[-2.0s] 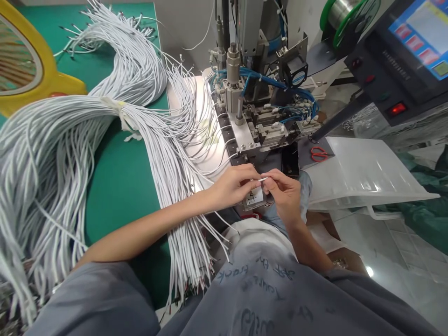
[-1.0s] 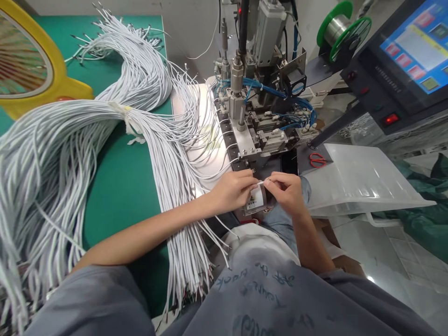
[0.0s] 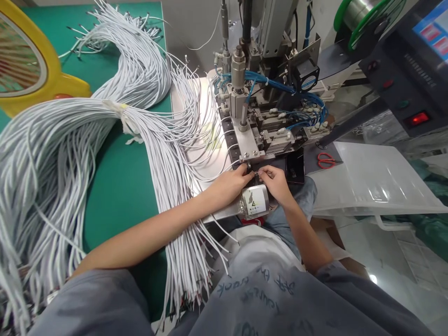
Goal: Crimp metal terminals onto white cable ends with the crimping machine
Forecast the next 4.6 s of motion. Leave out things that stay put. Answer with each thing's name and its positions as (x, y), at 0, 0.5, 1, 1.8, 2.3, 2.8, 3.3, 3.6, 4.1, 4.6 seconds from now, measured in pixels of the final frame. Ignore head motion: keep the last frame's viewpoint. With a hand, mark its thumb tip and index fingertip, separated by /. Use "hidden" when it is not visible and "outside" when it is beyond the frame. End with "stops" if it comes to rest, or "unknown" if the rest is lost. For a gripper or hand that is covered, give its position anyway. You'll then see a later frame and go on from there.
white cable: (255, 173) (253, 171) (245, 178) (234, 163) stops
white cable: hidden hidden hidden (267, 188) (266, 187) (267, 192) (265, 187) (264, 192) (262, 187) (256, 173)
left hand: (239, 181)/(252, 173) (243, 181)/(251, 175) (231, 181)/(232, 186) (264, 190)/(262, 196) (262, 189)/(267, 194) (266, 195)/(268, 199) (261, 190)/(266, 192) (263, 192)/(263, 196) (261, 189)/(261, 193) (244, 178)/(249, 177)
right hand: (259, 171)/(258, 175) (257, 170)/(258, 172) (270, 170)/(269, 178) (274, 190)/(273, 189) (273, 187)/(269, 185) (270, 190)/(269, 192) (266, 190)/(262, 191) (267, 190)/(262, 193) (266, 186)/(260, 190) (262, 174)/(260, 175)

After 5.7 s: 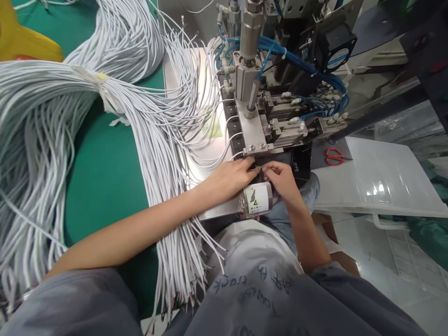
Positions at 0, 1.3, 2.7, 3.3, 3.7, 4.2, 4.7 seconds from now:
white cable: (258, 168) (251, 170) (246, 158) (238, 155) stops
white cable: hidden hidden (215, 221) (261, 213) (265, 201) (274, 195) (272, 189)
left hand: (247, 174)/(256, 169) (235, 178)/(235, 182) (229, 167)/(234, 164) (274, 209)/(271, 204) (267, 194)/(272, 194) (271, 198)/(272, 199) (266, 193)/(275, 196)
right hand: (261, 169)/(262, 172) (268, 162)/(269, 172) (226, 223)/(226, 227) (252, 214)/(250, 217) (277, 203)/(276, 199) (274, 197)/(276, 195) (277, 189)/(272, 190)

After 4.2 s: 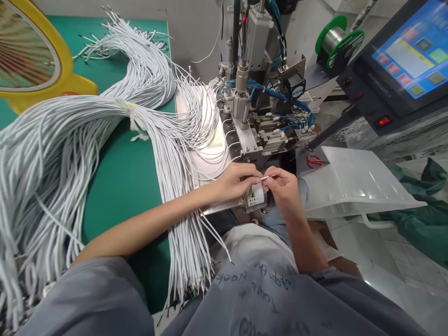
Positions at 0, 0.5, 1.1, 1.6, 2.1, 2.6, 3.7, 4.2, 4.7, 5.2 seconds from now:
white cable: (264, 178) (262, 176) (261, 175) (261, 174) (259, 174) (254, 169) (254, 169) (246, 170) (245, 158) (235, 158)
white cable: hidden hidden hidden hidden hidden hidden hidden hidden (216, 217) (269, 180)
left hand: (262, 179)/(263, 183) (258, 178)/(266, 182) (259, 178)/(263, 182) (258, 177)/(261, 182) (254, 176)/(256, 179) (246, 172)/(244, 174) (241, 173)/(249, 167) (232, 176)/(234, 179) (235, 169)/(239, 171) (261, 182)/(267, 183)
right hand: (264, 179)/(266, 179) (266, 175)/(263, 177) (264, 175)/(260, 178) (262, 173)/(259, 177) (263, 172)/(265, 183) (260, 167)/(257, 169) (255, 165)/(257, 169) (266, 163)/(265, 171) (221, 223)/(218, 230) (272, 182)/(272, 179)

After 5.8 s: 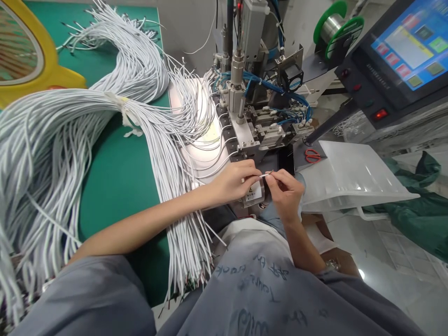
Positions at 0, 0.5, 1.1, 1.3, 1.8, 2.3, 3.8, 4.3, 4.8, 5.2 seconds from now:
white cable: (263, 175) (261, 176) (259, 175) (258, 172) (254, 162) (251, 164) (236, 151) (236, 152) stops
left hand: (259, 176)/(262, 180) (256, 177)/(259, 181) (256, 176)/(256, 180) (252, 175)/(249, 179) (244, 167)/(247, 168) (238, 170)/(244, 169) (227, 163)/(229, 160) (227, 163)/(230, 158) (227, 162)/(231, 157) (223, 162)/(232, 159)
right hand: (268, 176)/(263, 178) (264, 175)/(260, 179) (264, 171)/(258, 174) (262, 172)/(258, 179) (262, 163)/(259, 163) (254, 162)/(254, 165) (282, 175)/(268, 195) unknown

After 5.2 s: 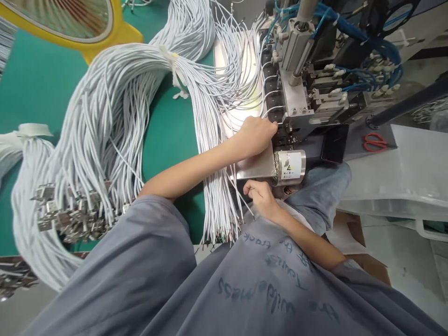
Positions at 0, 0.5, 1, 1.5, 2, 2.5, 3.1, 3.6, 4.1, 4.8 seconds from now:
white cable: (279, 124) (288, 129) (279, 111) stops
white cable: (239, 191) (242, 186) (313, 156) (309, 149) (306, 149) (298, 148) (291, 134) (292, 134) (291, 134) (276, 122)
left hand: (261, 130)/(270, 129) (279, 140)/(276, 146) (313, 153)/(313, 153) (306, 151)/(308, 157) (299, 152)/(293, 159) (293, 151)/(291, 157) (274, 139)/(276, 143) (276, 142)/(287, 140) (278, 142)/(285, 139) (262, 130)/(265, 134)
right hand: (250, 191)/(246, 198) (241, 189)/(241, 193) (314, 158)/(314, 156) (313, 149)/(305, 153) (308, 149)/(299, 155) (304, 142)/(298, 152) (298, 134)/(294, 138) (295, 133)/(294, 140) (295, 131)/(294, 139) (288, 163)/(283, 174)

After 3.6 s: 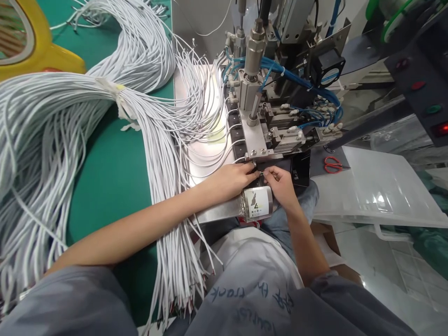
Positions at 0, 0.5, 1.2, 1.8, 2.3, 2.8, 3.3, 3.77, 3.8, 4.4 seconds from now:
white cable: (260, 172) (259, 171) (243, 161) (239, 160) stops
white cable: hidden hidden hidden (267, 212) (280, 194) (275, 191) (274, 190) (274, 189) (273, 189) (268, 174)
left hand: (245, 180)/(256, 176) (247, 179)/(255, 174) (229, 169)/(234, 171) (274, 210)/(277, 196) (270, 199)/(278, 200) (265, 196)/(271, 198) (268, 196)/(271, 198) (265, 194)/(273, 196) (263, 192)/(271, 194) (256, 182)/(258, 181)
right hand: (263, 171)/(264, 176) (263, 169)/(264, 174) (256, 210)/(253, 219) (263, 211)/(262, 216) (287, 195)/(285, 194) (280, 194)/(272, 194) (278, 191)/(271, 194) (277, 191)/(270, 190) (276, 192)/(271, 192) (276, 178)/(270, 175)

